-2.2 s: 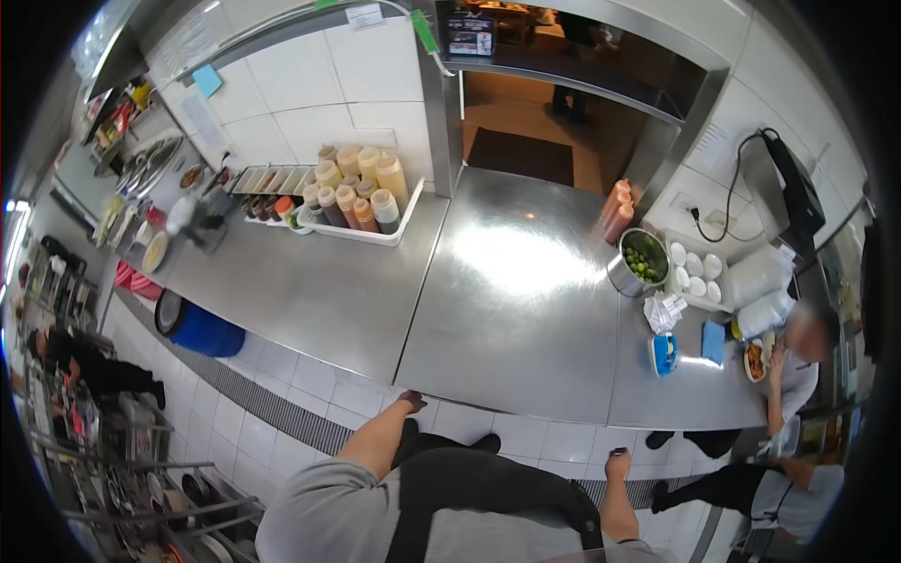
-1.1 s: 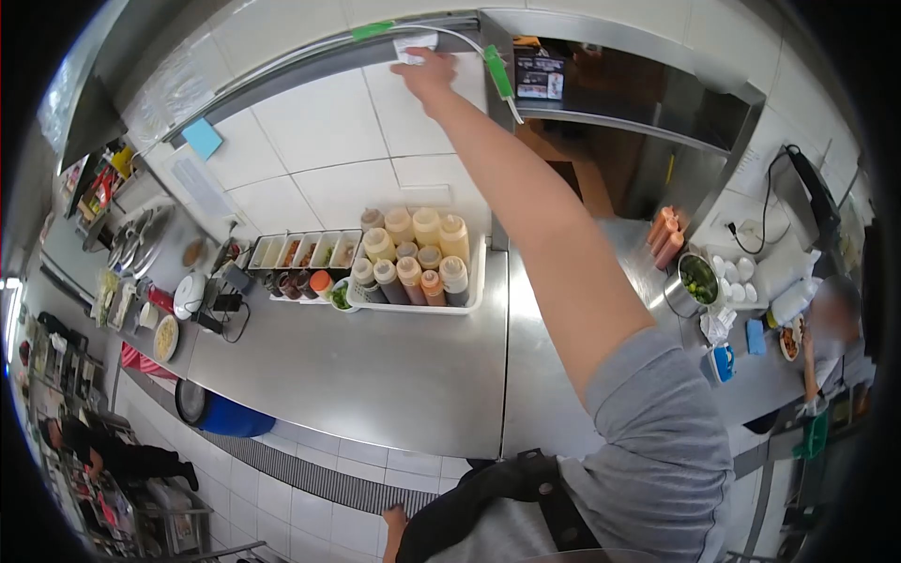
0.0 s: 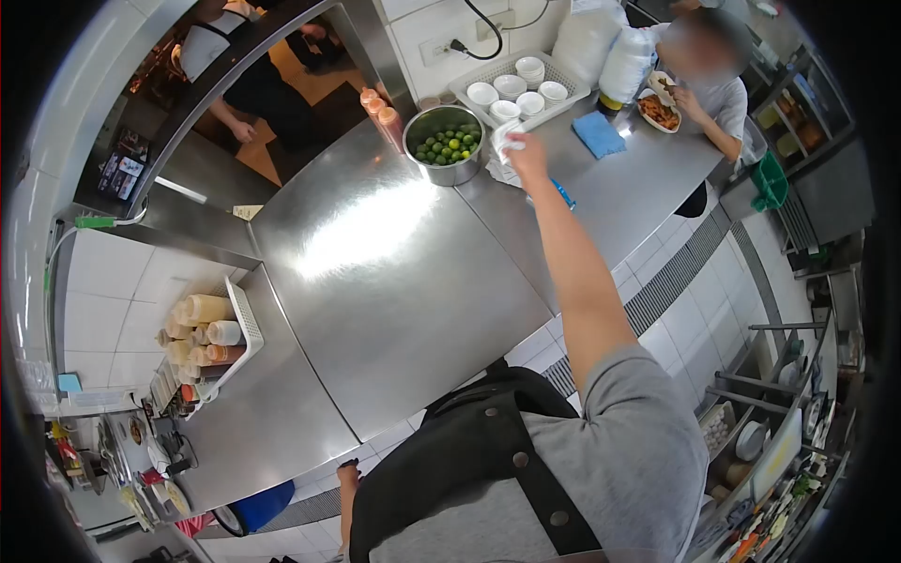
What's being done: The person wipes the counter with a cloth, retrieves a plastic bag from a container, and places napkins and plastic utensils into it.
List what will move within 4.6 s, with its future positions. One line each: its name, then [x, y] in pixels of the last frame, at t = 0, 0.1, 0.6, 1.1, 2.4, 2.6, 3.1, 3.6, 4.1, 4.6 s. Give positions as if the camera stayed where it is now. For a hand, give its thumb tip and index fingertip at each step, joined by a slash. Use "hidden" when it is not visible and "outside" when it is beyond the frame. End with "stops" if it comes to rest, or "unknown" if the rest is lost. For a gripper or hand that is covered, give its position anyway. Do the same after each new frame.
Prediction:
white paper order ticket: [507, 137] [513, 149] stops
blue cleaning cloth: [598, 135] [598, 135] [595, 133] [518, 170] [370, 257] [350, 200] [381, 199] [450, 205] [469, 212] [469, 215]
left hand: [350, 457]/[350, 460] [359, 463]/[360, 467] [319, 503]/[319, 513] [363, 326]/[363, 314] [385, 319]/[380, 294] [376, 332]/[368, 315] [358, 329]/[346, 316] [313, 551]/[188, 548] outside outside
right hand: [499, 152]/[509, 135] [503, 164]/[509, 150] [586, 152]/[596, 139] [540, 169]/[534, 154] [391, 266]/[367, 242] [380, 217]/[353, 190] [391, 213]/[375, 187] [460, 224]/[449, 194] [471, 226]/[469, 193] [474, 227]/[469, 194]

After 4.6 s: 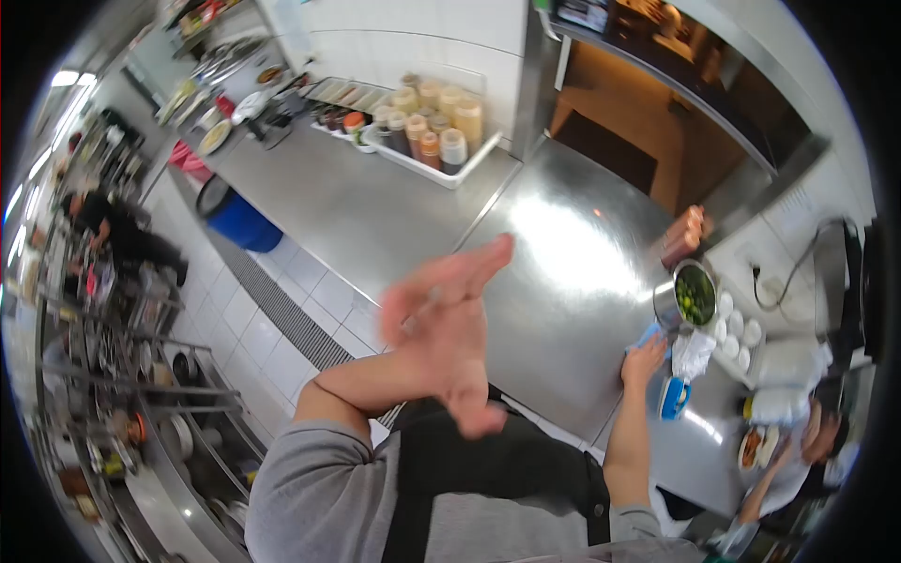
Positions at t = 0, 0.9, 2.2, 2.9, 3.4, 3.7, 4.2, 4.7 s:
blue cleaning cloth: [649, 342] hidden [652, 362] [650, 362] [647, 357] stops
left hand: [496, 428]/[378, 292] [296, 382]/[231, 371] [385, 396]/[377, 404] [374, 411]/[375, 414] [336, 399]/[333, 405] [317, 417]/[311, 423] [291, 429]/[289, 432] [310, 448]/[304, 449]
right hand: [636, 349]/[659, 334] [620, 318]/[641, 305] [626, 325]/[645, 321] [624, 325]/[642, 319] [620, 324]/[638, 316] [487, 317]/[498, 295] [386, 348]/[384, 310] [388, 353]/[386, 311]

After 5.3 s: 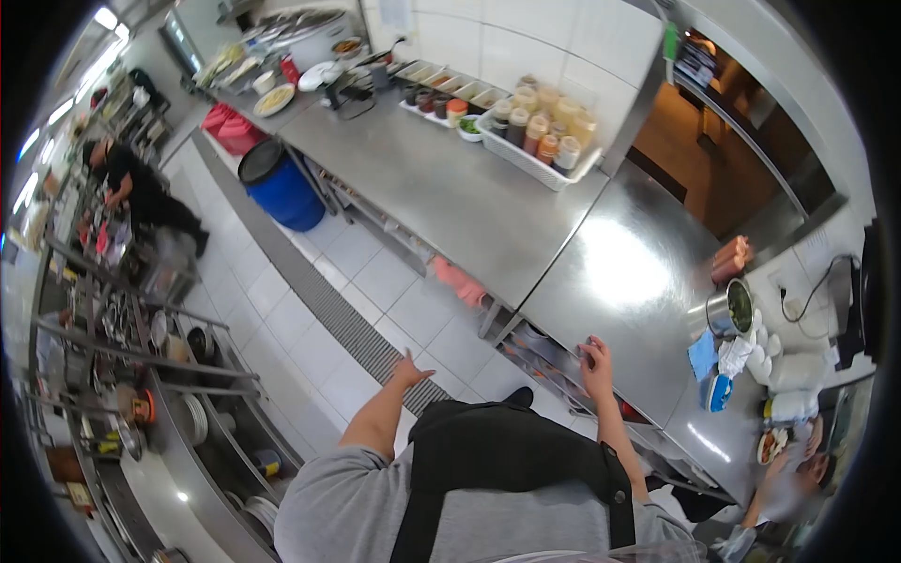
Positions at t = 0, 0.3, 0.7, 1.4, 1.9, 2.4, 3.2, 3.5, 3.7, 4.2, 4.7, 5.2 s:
blue cleaning cloth: [703, 355] [703, 355] [705, 352] [670, 325] [625, 356] [663, 345] [702, 339] stops
left hand: [431, 371]/[411, 354] [532, 366]/[529, 367] [629, 322]/[627, 327] [680, 308]/[690, 318] [640, 329]/[624, 341] [678, 339]/[667, 340] [661, 316]/[657, 311] [671, 329]/[667, 324] [665, 343]/[658, 338] [610, 395]/[596, 390] [476, 469]/[468, 454] [647, 450]/[660, 422]
right hand: [583, 361]/[582, 345] [659, 358]/[671, 347] [692, 348]/[702, 343] [681, 298]/[681, 307] [649, 319]/[635, 336] [697, 314]/[687, 333] [719, 338]/[731, 343] [677, 359]/[697, 355] [673, 368]/[694, 366] [636, 429]/[661, 423] [525, 528]/[527, 527] [531, 499]/[531, 504]

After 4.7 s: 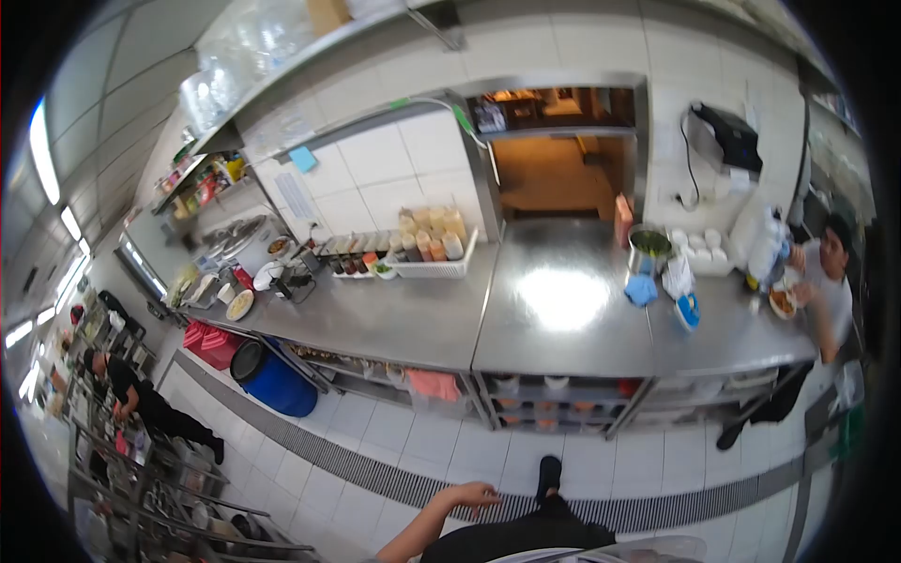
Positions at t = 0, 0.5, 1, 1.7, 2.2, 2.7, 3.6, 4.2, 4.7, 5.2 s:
left hand: [502, 498]/[494, 494] [629, 387]/[626, 361] [657, 374]/[665, 342] [658, 375]/[664, 344] [658, 375]/[665, 346] [657, 375]/[664, 345] [656, 374]/[664, 343] [657, 368]/[657, 337] [629, 324]/[620, 307] [530, 297]/[512, 276]
right hand: [607, 539]/[612, 540] [603, 519]/[609, 523] [648, 413]/[648, 418] [698, 393]/[684, 396] [702, 429]/[691, 425] [702, 416]/[691, 414] [674, 379]/[667, 384] [608, 450]/[610, 460] [611, 338]/[608, 350] [534, 209]/[545, 182]

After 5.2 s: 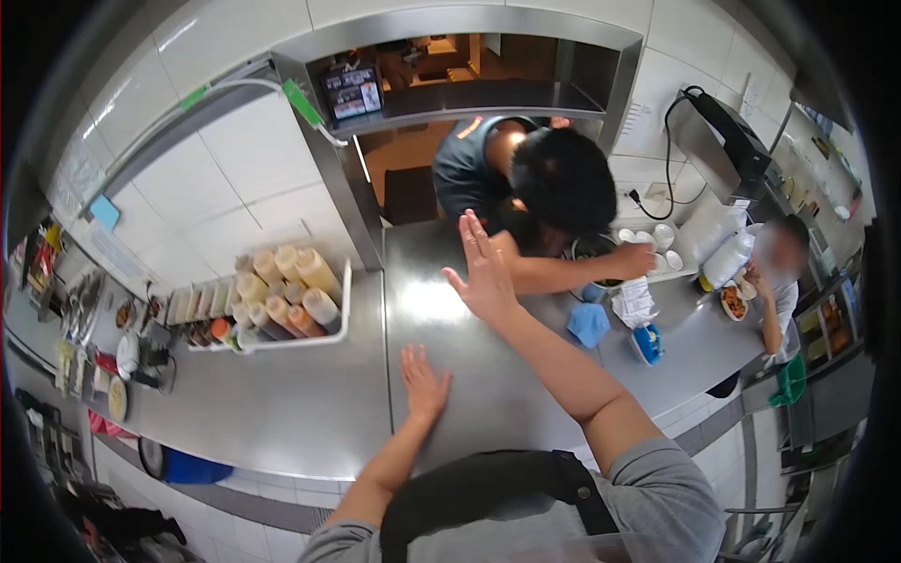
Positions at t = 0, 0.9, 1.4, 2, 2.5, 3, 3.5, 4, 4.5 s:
right hand: [449, 274]/[468, 222] [484, 281]/[505, 234] [525, 210]/[518, 179] [488, 216]/[482, 192] [498, 331]/[502, 323] [389, 222]/[391, 229] [414, 271]/[414, 273] [538, 360]/[534, 346] [575, 331]/[578, 324]

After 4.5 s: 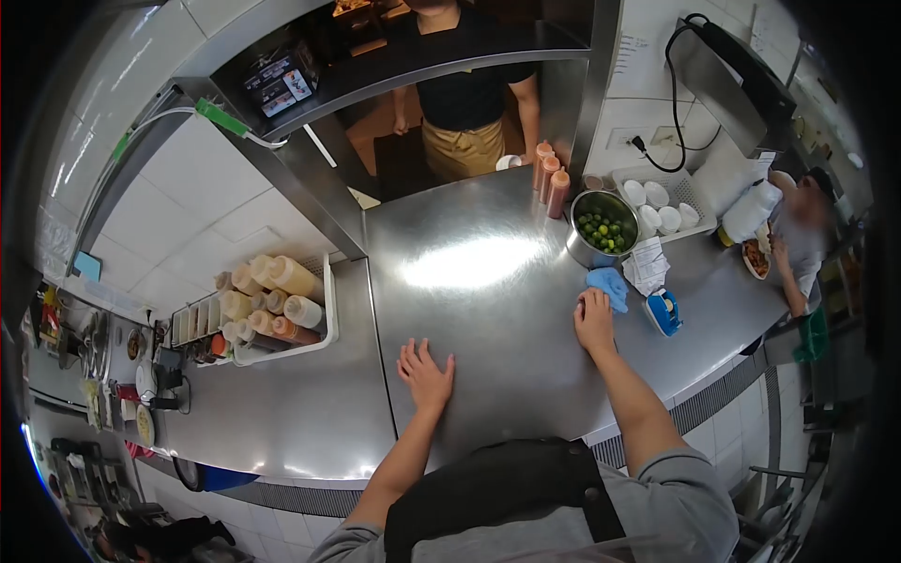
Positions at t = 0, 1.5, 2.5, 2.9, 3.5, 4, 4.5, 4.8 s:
right hand: [581, 307]/[584, 300] [579, 306]/[581, 299] [579, 305]/[580, 290] [580, 307]/[580, 289] [581, 308]/[582, 290] [581, 328]/[574, 312] [613, 326]/[617, 297] [612, 323]/[612, 296]

